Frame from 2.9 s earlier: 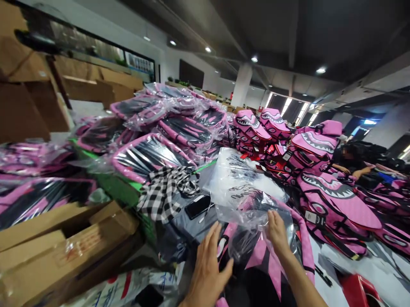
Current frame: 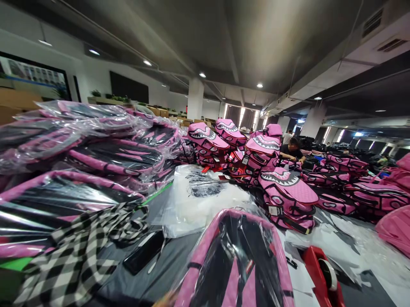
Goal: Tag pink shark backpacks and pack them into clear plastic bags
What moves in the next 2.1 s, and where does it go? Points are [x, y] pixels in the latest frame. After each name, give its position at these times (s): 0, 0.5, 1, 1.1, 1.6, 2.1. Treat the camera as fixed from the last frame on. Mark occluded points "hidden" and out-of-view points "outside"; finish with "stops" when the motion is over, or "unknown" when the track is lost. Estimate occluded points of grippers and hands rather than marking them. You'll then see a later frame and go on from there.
pink and black backpack: [238, 273] [239, 257] [239, 242] [240, 227] stops
clear plastic bag: [236, 266] [237, 263] [238, 260] [238, 249] [231, 253] [228, 258]

